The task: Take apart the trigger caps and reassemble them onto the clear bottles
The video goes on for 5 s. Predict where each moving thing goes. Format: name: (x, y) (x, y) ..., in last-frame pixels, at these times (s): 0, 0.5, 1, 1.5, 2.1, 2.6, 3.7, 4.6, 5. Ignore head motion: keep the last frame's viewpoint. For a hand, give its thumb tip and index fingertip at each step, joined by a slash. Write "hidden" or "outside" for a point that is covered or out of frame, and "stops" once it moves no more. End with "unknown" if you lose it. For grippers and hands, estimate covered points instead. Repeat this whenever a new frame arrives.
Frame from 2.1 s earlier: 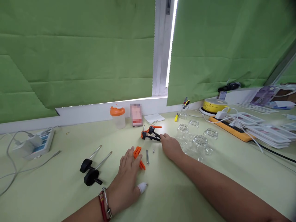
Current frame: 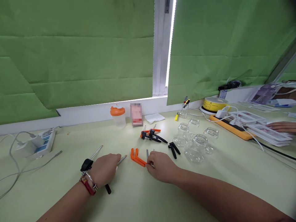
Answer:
black cap with metal tube: (106, 179) (115, 170) (121, 167) (121, 169) (124, 168) (129, 170) (128, 164) (133, 177) (135, 180)
orange trigger lever: (138, 157) (143, 148) (142, 153) (143, 154) (139, 162) (136, 167) (140, 160) (138, 170) (141, 181)
left hand: (112, 167)/(115, 169) (121, 160)/(125, 166) (129, 158)/(132, 160) (130, 161)/(130, 145) (132, 164)/(136, 167) (136, 168)/(140, 170) (135, 166)/(133, 159) (145, 189)/(140, 173) (135, 176)/(144, 162)
right hand: (150, 165)/(150, 169) (149, 153)/(154, 157) (150, 161)/(153, 165) (151, 163)/(155, 168) (151, 170)/(150, 170) (145, 172)/(139, 166) (147, 168)/(148, 164) (151, 179)/(145, 183) (151, 190)/(147, 191)

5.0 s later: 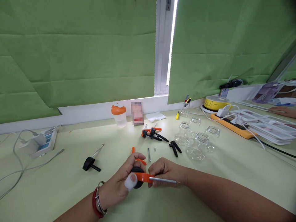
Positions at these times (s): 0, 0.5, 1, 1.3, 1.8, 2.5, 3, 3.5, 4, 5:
black cap with metal tube: (137, 177) (138, 184) (136, 176) (131, 166) (132, 161) (131, 161) (141, 169) (152, 178) (154, 180) (150, 177)
orange trigger lever: (144, 178) (143, 182) (144, 170) (139, 158) (138, 155) (137, 154) (145, 160) (152, 171) (152, 174) hidden
metal spring: (149, 154) (149, 154) (149, 154) hidden hidden hidden hidden (153, 161) (153, 164) hidden
left hand: (137, 172)/(146, 160) (138, 168)/(148, 163) (136, 160)/(143, 159) (130, 150)/(136, 152) (131, 150)/(137, 151) (131, 149)/(136, 150) (138, 154)/(146, 157) (150, 163)/(156, 175) (151, 165)/(156, 177) (147, 166)/(156, 162)
right hand: (153, 186)/(149, 188) (152, 190)/(148, 190) (152, 169)/(150, 174) (153, 160)/(149, 162) (154, 163)/(153, 165) (156, 181)/(155, 183) (153, 189)/(148, 191) (151, 162)/(151, 156) (150, 163)/(151, 160) (151, 183)/(144, 177)

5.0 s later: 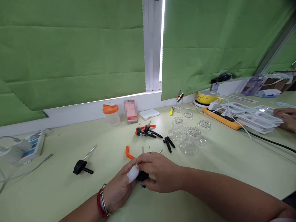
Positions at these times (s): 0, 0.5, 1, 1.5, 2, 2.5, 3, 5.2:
black cap with metal tube: (142, 176) (145, 155) (129, 158) (126, 158) (128, 160) (126, 163) (125, 163) (128, 159)
black plastic handle: (167, 145) (167, 145) (163, 144) (159, 143) (150, 159) (148, 162) (147, 165) (140, 168)
left hand: (139, 165)/(149, 161) (153, 190)/(155, 171) (135, 159)/(135, 155) (133, 159)/(132, 151) (135, 160)/(134, 153) (139, 167)/(134, 151) (138, 166)/(132, 151) (131, 167)/(126, 152)
right hand: (144, 182)/(137, 177) (146, 188)/(133, 187) (171, 147)/(168, 147) (165, 146)/(161, 145) (153, 161)/(147, 162) (150, 165)/(146, 164) (148, 168)/(144, 169) (142, 171)/(139, 169)

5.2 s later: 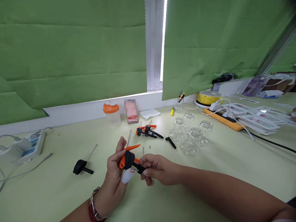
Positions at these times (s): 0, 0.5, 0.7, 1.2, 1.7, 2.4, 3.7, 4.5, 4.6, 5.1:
black cap with metal tube: (129, 160) (129, 159) (128, 157) (133, 155) (130, 156) (134, 160) (137, 179) (137, 179) (137, 179) (138, 181)
orange trigger lever: (129, 150) (127, 156) (127, 158) (129, 153) (131, 149) hidden (120, 195) stops
black plastic handle: (141, 169) (146, 181) (146, 184) (145, 185) (144, 186) (142, 185) hidden hidden hidden hidden
small metal screw: (150, 147) (150, 147) (150, 147) (150, 147) (150, 147) (150, 147) hidden (147, 156) (144, 160) (139, 172)
left hand: (132, 168)/(127, 153) (133, 168)/(130, 145) (144, 184)/(125, 144) (149, 199)/(134, 147) (151, 200)/(139, 150) (146, 193)/(140, 154) (138, 181)/(141, 168) (137, 175)/(141, 167) (137, 176)/(142, 167) (140, 177)/(140, 173)
right hand: (143, 172)/(139, 169) (143, 177)/(140, 175) (143, 178)/(138, 176) (142, 177)/(138, 177) (142, 178)/(142, 180) (140, 176)/(136, 178) (153, 148)/(152, 152) (150, 157)/(147, 158) (148, 161)/(145, 161) (141, 175)/(138, 174)

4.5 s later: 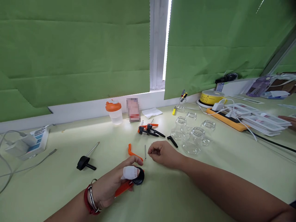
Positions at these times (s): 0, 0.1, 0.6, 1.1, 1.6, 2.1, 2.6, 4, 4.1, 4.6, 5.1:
black cap with metal tube: (139, 176) (139, 176) (140, 178) (141, 182) stops
small metal screw: (149, 154) (146, 158) (141, 169) hidden hidden hidden hidden hidden hidden hidden hidden
left hand: (139, 173)/(143, 165) (140, 173)/(144, 165) (142, 174)/(143, 170) (141, 180)/(141, 173) (142, 180)/(142, 173) (142, 180)/(143, 173) (141, 179)/(143, 173) (141, 177)/(142, 172) stops
right hand: (152, 156)/(149, 157) (150, 159)/(147, 159) (143, 172)/(140, 171) (140, 179)/(141, 175) (140, 179)/(141, 175) (139, 180)/(141, 176) (140, 182)/(143, 174) (141, 180)/(146, 174) (141, 180)/(145, 174) (140, 180)/(144, 172) (139, 180)/(142, 175)

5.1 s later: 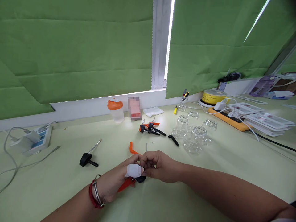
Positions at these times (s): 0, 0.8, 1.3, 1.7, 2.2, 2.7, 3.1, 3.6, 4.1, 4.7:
black cap with metal tube: (141, 178) (141, 178) (141, 178) (142, 178) (142, 178) (142, 178) (139, 168) (137, 166) stops
left hand: (144, 172)/(143, 169) (143, 175)/(145, 169) (143, 174)/(144, 170) (143, 175)/(145, 168) (143, 175)/(144, 167) (144, 174)/(145, 168) (147, 180)/(146, 165) (149, 186)/(145, 157) (150, 184)/(144, 157) (150, 183)/(145, 159)
right hand: (141, 176)/(143, 171) (142, 177)/(142, 172) (142, 176)/(141, 173) (143, 175)/(142, 172) (143, 176)/(142, 174) (143, 177)/(143, 172) (143, 176)/(143, 169) (143, 172)/(144, 168) stops

